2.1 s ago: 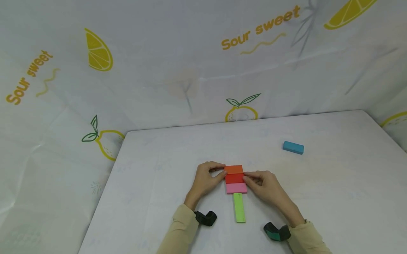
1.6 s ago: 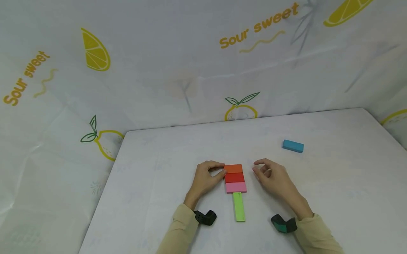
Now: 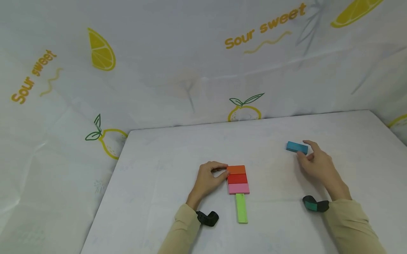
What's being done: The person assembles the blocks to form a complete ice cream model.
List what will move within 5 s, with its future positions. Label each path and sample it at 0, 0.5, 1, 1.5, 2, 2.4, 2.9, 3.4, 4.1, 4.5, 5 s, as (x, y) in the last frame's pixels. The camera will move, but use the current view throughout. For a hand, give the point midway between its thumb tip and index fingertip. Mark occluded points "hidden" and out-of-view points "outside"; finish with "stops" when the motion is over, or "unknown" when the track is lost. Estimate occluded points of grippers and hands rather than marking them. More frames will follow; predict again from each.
blue rectangular block: (297, 147) (297, 147) (295, 148) (293, 149) (282, 152) (277, 153) (270, 154) (264, 156) (254, 160) (249, 162) (246, 162)
right hand: (309, 148) (309, 147) (307, 149) (305, 150) (294, 153) (289, 155) (281, 156) (274, 158) (264, 161) (260, 163) (256, 164)

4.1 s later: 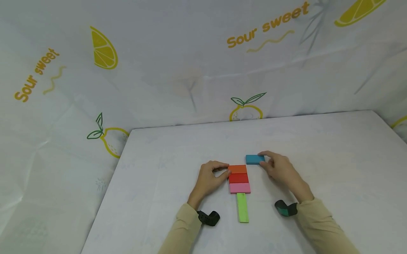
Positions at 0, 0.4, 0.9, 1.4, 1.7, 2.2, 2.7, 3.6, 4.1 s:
blue rectangular block: (255, 159) (251, 161) (248, 161) (248, 162) (247, 161) (245, 161) (243, 161) (239, 161) (238, 161)
right hand: (265, 161) (261, 163) (258, 164) (257, 163) (257, 163) (254, 163) (255, 160) (252, 161) (251, 161)

